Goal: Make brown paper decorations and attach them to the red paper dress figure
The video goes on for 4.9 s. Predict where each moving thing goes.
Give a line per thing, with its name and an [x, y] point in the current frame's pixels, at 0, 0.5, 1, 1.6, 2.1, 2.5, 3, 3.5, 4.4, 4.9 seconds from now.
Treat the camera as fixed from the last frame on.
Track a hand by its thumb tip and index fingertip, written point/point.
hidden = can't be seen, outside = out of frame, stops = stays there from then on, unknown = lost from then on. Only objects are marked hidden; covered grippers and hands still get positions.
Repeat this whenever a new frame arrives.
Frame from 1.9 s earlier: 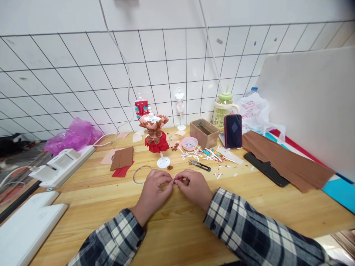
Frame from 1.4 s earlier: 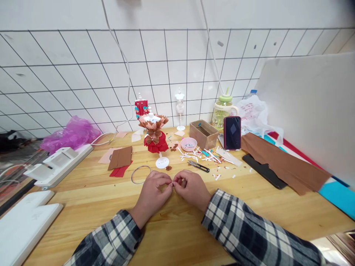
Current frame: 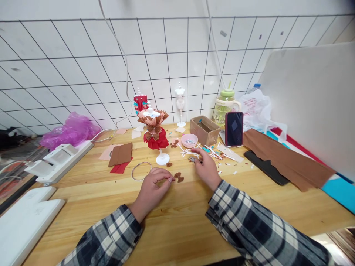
left hand: [171, 178]/[174, 182] [171, 178]/[174, 181] [171, 179]/[174, 181] [170, 175]/[172, 170] [169, 174]/[172, 172] [172, 176]/[173, 171] [176, 181]/[175, 186] [173, 177]/[172, 181] [174, 176]/[173, 180] [172, 175]/[173, 177]
right hand: [193, 160]/[191, 153] [188, 162]/[184, 160] [175, 177]/[173, 176] [181, 171]/[178, 159] [185, 175]/[179, 154] [180, 175]/[182, 155] [179, 184]/[177, 163] [177, 178]/[174, 179] [177, 177]/[175, 177] [178, 177]/[172, 174]

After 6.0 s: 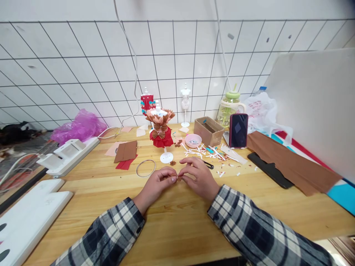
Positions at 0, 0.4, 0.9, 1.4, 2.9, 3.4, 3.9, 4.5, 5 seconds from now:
red paper dress figure on white stand: [161, 134] [161, 134] [161, 134] [161, 132] [178, 140] stops
brown paper bow: [178, 178] [179, 174] [177, 174] [178, 174] [181, 157] [180, 158] [177, 157] stops
left hand: [177, 178]/[177, 181] [182, 183]/[178, 165] [176, 173]/[175, 174] [166, 162]/[165, 155] [181, 167]/[178, 161] [175, 161]/[174, 163] [169, 160]/[171, 163] [175, 162]/[173, 166] [177, 163]/[174, 166]
right hand: [183, 177]/[179, 177] [183, 174]/[182, 173] [178, 178]/[178, 176] [180, 172]/[180, 172] [187, 157]/[186, 158] [184, 157]/[184, 158] [181, 155]/[180, 156] [179, 157]/[180, 157] [178, 157]/[180, 159]

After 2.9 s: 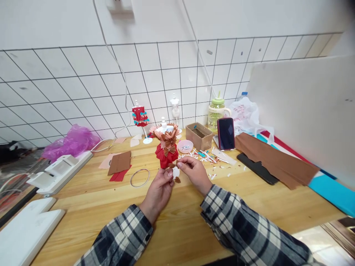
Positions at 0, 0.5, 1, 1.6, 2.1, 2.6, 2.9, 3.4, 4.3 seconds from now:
red paper dress figure on white stand: [168, 149] [168, 149] [167, 149] [167, 150] [167, 149] [168, 149] [168, 149] [168, 149] [163, 143]
brown paper bow: [172, 165] [171, 166] [168, 164] [168, 165] [167, 165] [168, 166] [169, 163] [170, 163] [164, 151]
left hand: [173, 174]/[170, 169] [167, 169]/[166, 171] [161, 169]/[163, 171] [167, 170]/[165, 174] [169, 171]/[166, 174] [169, 170]/[168, 173] [165, 169]/[161, 169] [166, 169]/[161, 165] [172, 168]/[172, 169]
right hand: [177, 164]/[177, 164] [175, 164]/[176, 165] [172, 162]/[172, 164] [170, 164]/[171, 164] [169, 165]/[172, 166] [169, 165]/[175, 169] [179, 163]/[180, 167] [179, 183]/[176, 183] [187, 170]/[184, 170]

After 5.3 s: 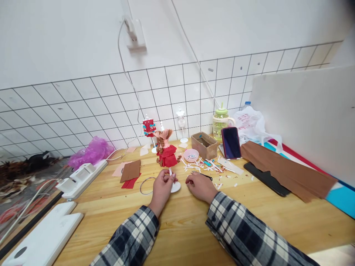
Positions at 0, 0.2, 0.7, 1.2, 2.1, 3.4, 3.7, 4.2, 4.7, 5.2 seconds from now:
red paper dress figure on white stand: [166, 151] [169, 151] [169, 154] [173, 155] [171, 155] [179, 159] [180, 159] [179, 160] [184, 160] [183, 158]
left hand: [176, 174]/[172, 174] [176, 174]/[175, 172] [175, 173]/[176, 173] [178, 174]/[178, 173] [182, 177]/[183, 176] [181, 182]/[182, 184] [184, 181]/[183, 183] stops
right hand: [189, 183]/[187, 185] [189, 184]/[187, 185] [189, 184]/[186, 185] [188, 184]/[186, 184] [183, 179]/[181, 170] [182, 176]/[183, 178] [187, 171]/[189, 173] [182, 176]/[183, 176] [190, 169]/[194, 176] [190, 169]/[194, 175]

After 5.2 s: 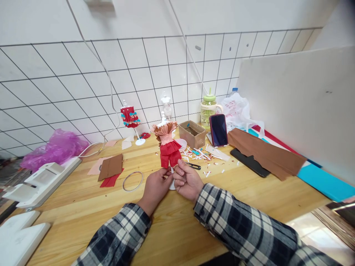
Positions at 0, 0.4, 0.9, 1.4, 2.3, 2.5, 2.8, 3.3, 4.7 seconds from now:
red paper dress figure on white stand: [169, 149] [170, 148] [172, 151] [170, 152] [165, 150] [169, 152] [168, 152] [166, 151] [154, 164]
left hand: [172, 175]/[172, 176] [173, 175]/[173, 176] [173, 176]/[173, 177] [172, 175]/[173, 176] [172, 174]/[174, 173] [171, 176]/[174, 175] [172, 176]/[175, 175] [172, 173]/[174, 174] [165, 170]/[167, 169]
right hand: [177, 161]/[182, 167] [179, 160]/[183, 165] [177, 161]/[183, 167] [170, 169]/[176, 173] [175, 164]/[177, 166] [175, 164]/[178, 166] [175, 164]/[179, 167] [175, 166]/[181, 170] [172, 172]/[170, 168]

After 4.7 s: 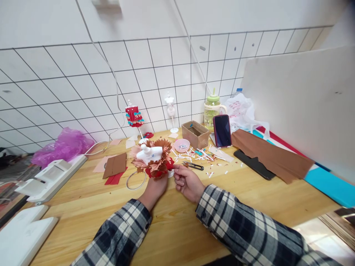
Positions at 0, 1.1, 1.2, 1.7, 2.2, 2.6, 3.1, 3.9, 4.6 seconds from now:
red paper dress figure on white stand: [157, 163] [164, 145] stops
thin roll of tape: [136, 180] [136, 180] [136, 180] [136, 180] [136, 177] [129, 168] [119, 157] stops
white paper pieces: [131, 142] [131, 142] [131, 142] [131, 142] [131, 142] [130, 139] [139, 154] [165, 193] [165, 192]
pink paper sheet: [100, 165] [100, 165] [100, 165] [100, 165] [100, 165] [100, 165] [100, 165] [109, 167] [115, 168]
left hand: [167, 169]/[170, 168] [168, 163]/[172, 164] [168, 162]/[172, 163] [168, 161]/[172, 163] [139, 186]/[139, 185] [126, 149]/[127, 143] unknown
right hand: [174, 172]/[172, 167] [171, 173]/[168, 171] [171, 173]/[168, 170] [172, 172]/[169, 169] [169, 177]/[167, 175] [164, 186]/[160, 185] [163, 191]/[158, 191] [166, 200]/[160, 196] [165, 198]/[161, 197]

